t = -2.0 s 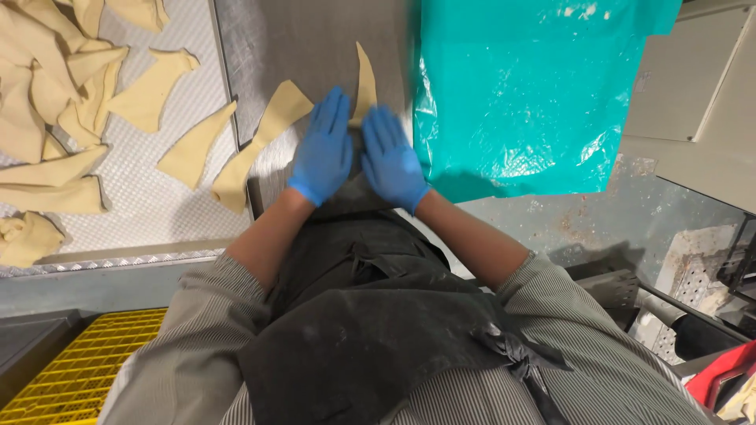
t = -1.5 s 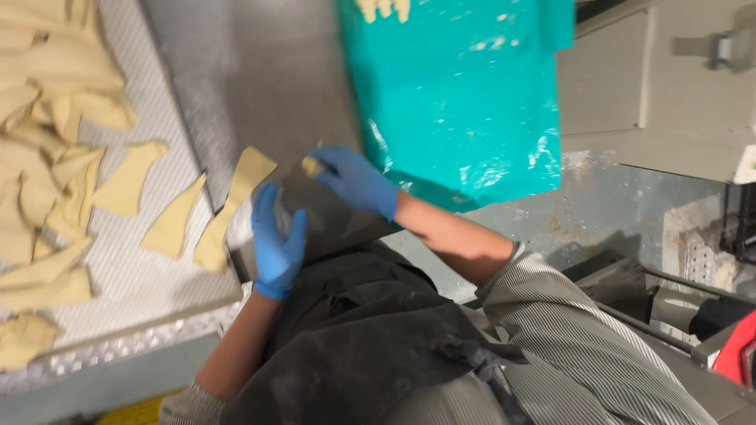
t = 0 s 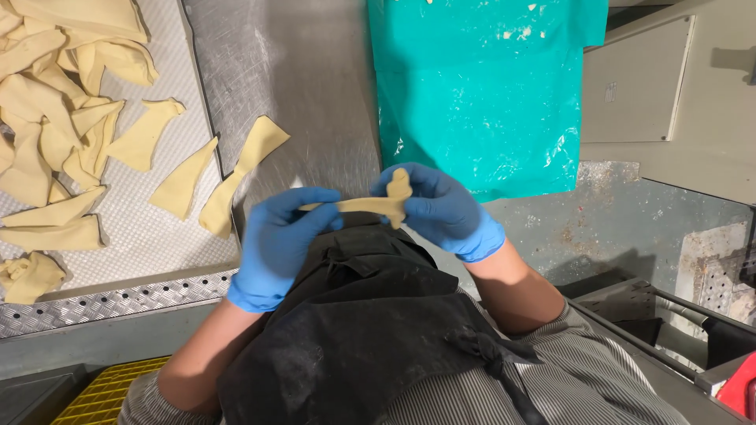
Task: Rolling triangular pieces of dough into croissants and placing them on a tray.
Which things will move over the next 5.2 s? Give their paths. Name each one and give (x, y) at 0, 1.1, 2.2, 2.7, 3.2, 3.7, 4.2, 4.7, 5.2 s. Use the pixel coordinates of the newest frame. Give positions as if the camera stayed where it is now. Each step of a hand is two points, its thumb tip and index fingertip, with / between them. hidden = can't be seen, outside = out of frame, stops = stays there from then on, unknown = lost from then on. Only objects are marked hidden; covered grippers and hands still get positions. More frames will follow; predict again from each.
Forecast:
dough triangle rolled into a croissant: (397, 201) (370, 197) outside outside stops
dough triangle rolled into a croissant: (261, 142) (261, 142) (261, 142) (243, 162) (311, 170) (301, 170) (288, 172) (282, 159) (289, 169)
dough triangle rolled into a croissant: (219, 210) (219, 210) hidden (233, 198) (186, 176) (178, 218) stops
left hand: (326, 211)/(333, 199) (338, 201)/(346, 189) (248, 214)/(212, 189) (238, 215)/(204, 198) (215, 205)/(171, 191) (320, 210)/(307, 181) (350, 234)/(334, 189) (350, 237)/(337, 192) (313, 216)/(310, 198)
right hand: (406, 208)/(384, 178) (382, 203)/(362, 176) (423, 5)/outside (271, 143)/(263, 126) (337, 155)/(329, 149) (347, 193)/(341, 189) (299, 166)/(308, 153) (272, 102)/(269, 93) (325, 195)/(320, 182)

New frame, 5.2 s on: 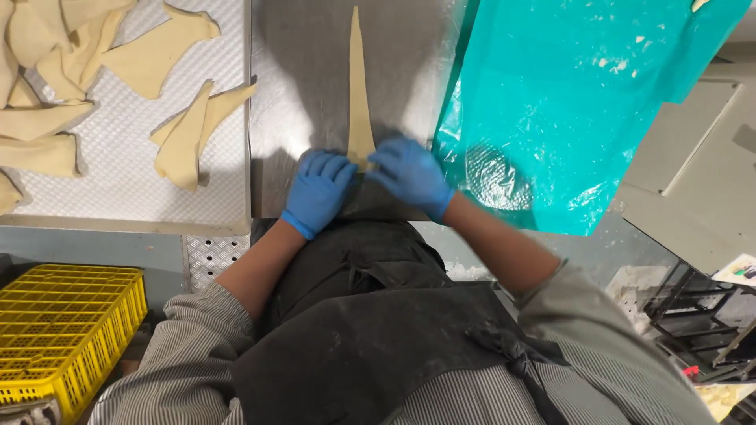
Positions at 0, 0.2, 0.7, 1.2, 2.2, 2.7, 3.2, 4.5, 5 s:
dough triangle rolled into a croissant: (359, 124) (365, 126) (367, 122) (366, 108) (466, 182) (703, 222) (731, 227) (735, 293) outside
left hand: (351, 180)/(355, 161) (351, 168)/(355, 162) (356, 189)/(360, 160) (357, 165)/(360, 130) (380, 187)/(383, 183) unknown
right hand: (373, 163)/(374, 147) (381, 175)/(373, 157) (369, 192)/(373, 161) (366, 171)/(369, 134) (434, 182)/(415, 164) (566, 204)/(544, 174) (598, 226)/(576, 188) (601, 267)/(595, 244) (672, 267)/(678, 229)

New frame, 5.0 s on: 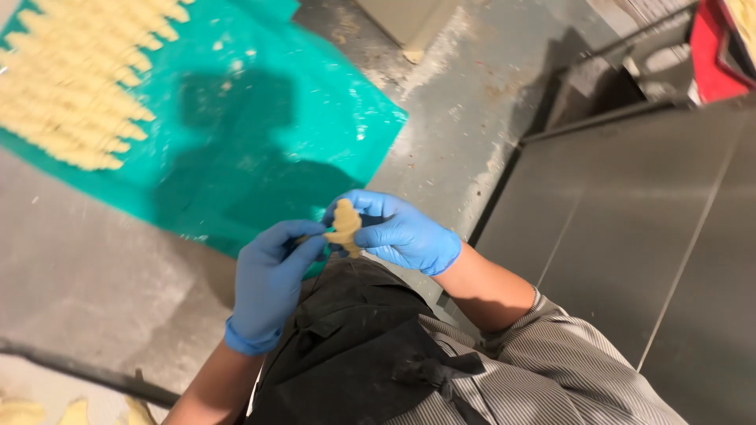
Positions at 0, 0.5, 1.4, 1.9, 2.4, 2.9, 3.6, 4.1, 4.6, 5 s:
dough triangle rolled into a croissant: (346, 228) (375, 224) (227, 183) (89, 167) outside stops
dough triangle rolled into a croissant: (174, 405) (174, 405) (174, 405) (174, 405) (182, 407) (181, 410) (181, 404) (182, 349) (216, 340) (217, 312)
dough triangle rolled into a croissant: hidden hidden hidden hidden hidden hidden (176, 388) outside outside outside
left hand: (309, 242)/(311, 230) (315, 243)/(316, 228) (243, 308)/(238, 285) (199, 402)/(186, 392) (197, 407)/outside (187, 421)/(173, 409) (195, 415)/(173, 412) outside (215, 342)/(223, 326) (241, 327)/(227, 319)
right hand: (357, 243)/(331, 212) (364, 241)/(343, 217) (303, 127)/(286, 117) (165, 96)/(155, 74) (241, 222)/(231, 213) (217, 368)/(192, 369) (197, 400)/(182, 400) (196, 339)/(185, 330) (228, 347)/(213, 348) (263, 314)/(243, 323)

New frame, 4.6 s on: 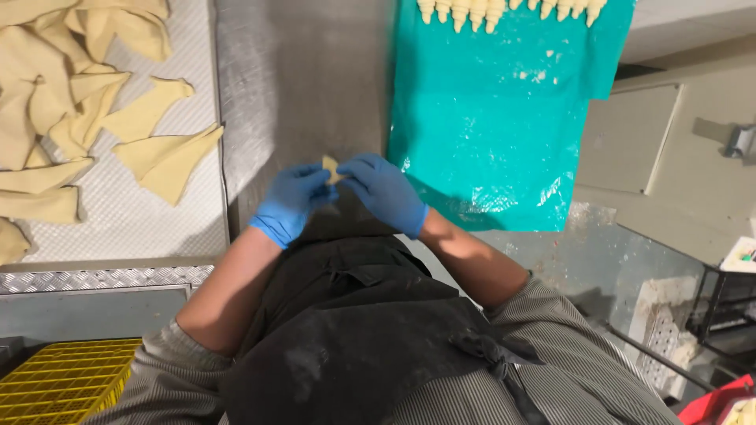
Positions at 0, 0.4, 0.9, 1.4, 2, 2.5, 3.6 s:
dough triangle rolled into a croissant: (332, 170) (333, 156) (330, 163) (332, 146) (337, 146) (322, 180) (415, 192)
left hand: (324, 171)/(332, 169) (326, 186)/(321, 170) (324, 193)/(323, 188) (329, 206)/(328, 176) (312, 182)/(296, 145) (304, 188)/(287, 164) (361, 199)/(366, 186)
right hand: (346, 184)/(342, 170) (359, 198)/(344, 185) (351, 201)/(342, 190) (337, 210)/(336, 174) (332, 201)/(329, 164) (331, 178)/(320, 161) (422, 197)/(400, 170)

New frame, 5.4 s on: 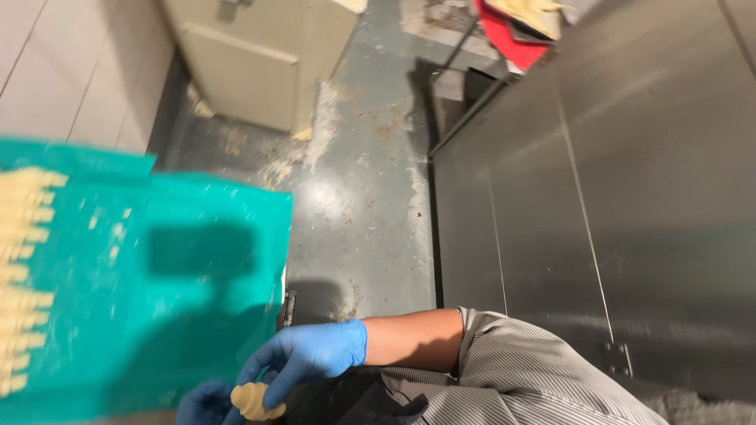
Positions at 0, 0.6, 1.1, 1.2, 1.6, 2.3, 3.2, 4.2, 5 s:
dough triangle rolled into a croissant: (256, 401) (93, 217) (49, 232) (46, 239) stops
right hand: (272, 397)/(248, 389) (80, 237)/(72, 232) (56, 297)/(20, 270) (66, 309)/(31, 283) (161, 402)/(132, 393) outside outside outside outside

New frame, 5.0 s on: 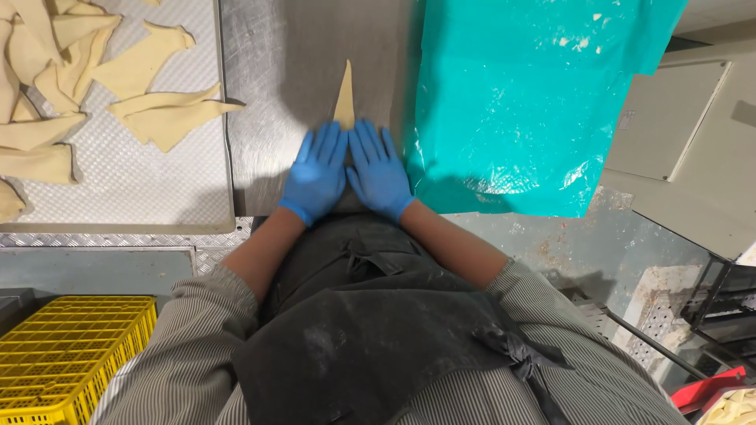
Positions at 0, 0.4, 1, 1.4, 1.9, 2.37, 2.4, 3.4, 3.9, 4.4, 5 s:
dough triangle rolled into a croissant: (345, 106) (350, 87) (334, 101) (376, 145) (410, 165) (426, 173) (427, 172) outside outside outside outside
flat pale dough triangle: (172, 123) (172, 123) (172, 123) (172, 123) (172, 123) (172, 123) (172, 123) (172, 123) (172, 123) (175, 116) (269, 125)
left hand: (342, 169)/(343, 135) (344, 147)/(343, 110) (318, 145)/(294, 112) (314, 151)/(318, 137) (337, 167)/(345, 152) (344, 170)/(350, 159) (348, 171)/(354, 159) (297, 144)/(300, 126) (174, 127)/(140, 111) (175, 129)/(165, 129) (259, 149)/(251, 130)
right hand: (351, 170)/(355, 133) (350, 150)/(358, 113) (337, 114)/(335, 96) (386, 140)/(370, 122) (415, 176)/(390, 141) (424, 181)/(399, 142) (422, 180)/(400, 143) outside outside (466, 115)/(481, 87) (367, 149)/(346, 154)

